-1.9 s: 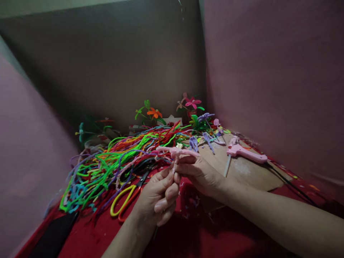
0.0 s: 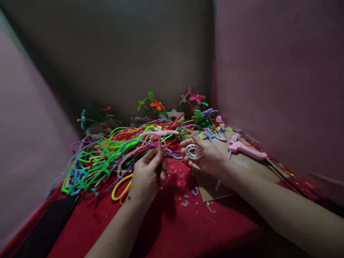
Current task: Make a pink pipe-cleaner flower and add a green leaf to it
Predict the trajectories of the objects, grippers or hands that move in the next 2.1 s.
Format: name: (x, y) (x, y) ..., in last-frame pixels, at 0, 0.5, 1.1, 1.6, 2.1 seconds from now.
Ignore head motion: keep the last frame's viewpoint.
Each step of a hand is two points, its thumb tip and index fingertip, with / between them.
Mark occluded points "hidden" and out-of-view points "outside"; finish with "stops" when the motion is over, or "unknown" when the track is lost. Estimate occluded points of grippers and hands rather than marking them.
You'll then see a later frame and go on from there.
pink pipe-cleaner flower: (159, 134) (144, 130) (163, 137) (176, 144) (184, 158)
left hand: (162, 152)/(165, 157) (151, 148)/(150, 151) (163, 156)/(166, 164) (174, 164)/(176, 174) (172, 169)/(173, 176)

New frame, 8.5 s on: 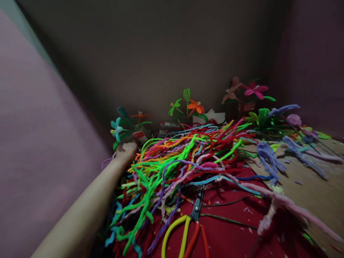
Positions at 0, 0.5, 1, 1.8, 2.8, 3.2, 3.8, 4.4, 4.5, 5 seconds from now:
yellow tape roll: hidden hidden hidden hidden hidden hidden hidden (128, 145) (127, 145) (114, 142)

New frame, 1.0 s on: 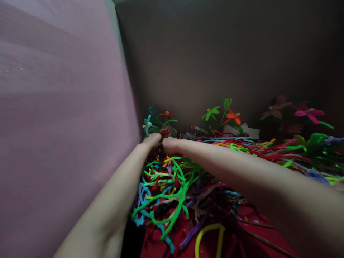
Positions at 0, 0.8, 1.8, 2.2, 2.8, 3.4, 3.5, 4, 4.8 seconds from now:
yellow tape roll: hidden hidden hidden hidden hidden (162, 138) (162, 137) (162, 130) hidden
right hand: (161, 153)/(162, 148) (166, 157)/(161, 150) (166, 153)/(164, 150) (164, 152)/(163, 150) (166, 151)/(163, 148) (164, 147)/(164, 147) (163, 147)/(164, 146) (180, 132)/(173, 129) unknown

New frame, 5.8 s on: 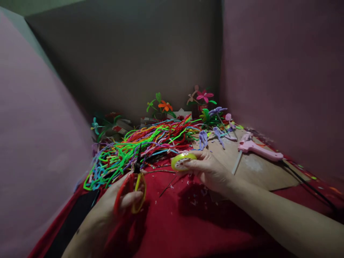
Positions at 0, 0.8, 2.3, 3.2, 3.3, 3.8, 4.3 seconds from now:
yellow tape roll: (183, 162) (190, 152) stops
red and yellow scissors: (134, 183) (169, 189) stops
left hand: (144, 192)/(145, 183) (156, 191)/(168, 174) (153, 194)/(166, 174) (155, 192)/(164, 176) stops
right hand: (184, 165)/(179, 161) (187, 158)/(179, 147) (185, 156)/(179, 148) (187, 157)/(179, 150) stops

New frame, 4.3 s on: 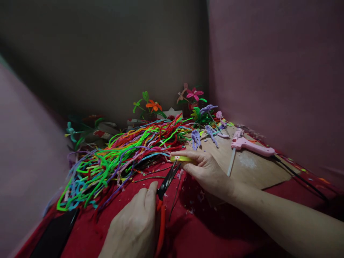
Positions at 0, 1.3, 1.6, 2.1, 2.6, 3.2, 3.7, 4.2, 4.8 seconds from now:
yellow tape roll: (183, 158) (180, 169) (180, 167) (169, 169) (167, 182) (167, 176) (170, 179) (172, 225) (246, 234)
red and yellow scissors: (160, 201) hidden (137, 187) hidden hidden hidden (136, 188) stops
right hand: (178, 163)/(169, 155) (184, 172)/(167, 164) (175, 171)/(167, 167) (165, 176)/(155, 178) (161, 192)/(157, 196) (168, 173)/(160, 170) (173, 179)/(167, 163) (171, 199)/(156, 206) (200, 188)/(200, 194)

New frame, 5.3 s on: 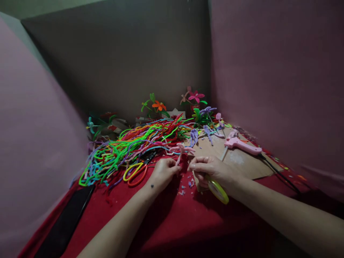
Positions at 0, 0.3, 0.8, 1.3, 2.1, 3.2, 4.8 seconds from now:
pink pipe-cleaner flower: (182, 150) (184, 146) (184, 148) (186, 148) (179, 151) (181, 151) (174, 146)
yellow tape roll: (218, 191) (206, 185) (203, 182) (203, 184) (195, 189) (189, 189) (182, 182)
left hand: (184, 167)/(180, 171) (184, 164)/(180, 169) (182, 169)/(181, 173) (182, 170)/(182, 173) (174, 160)/(174, 173) (174, 169)/(178, 162) (169, 162)/(171, 166)
right hand: (190, 167)/(192, 170) (182, 159)/(189, 166) (182, 158)/(178, 150) (183, 158)/(182, 158) (174, 166)/(179, 170) (174, 160)/(177, 162) (168, 159)/(169, 160)

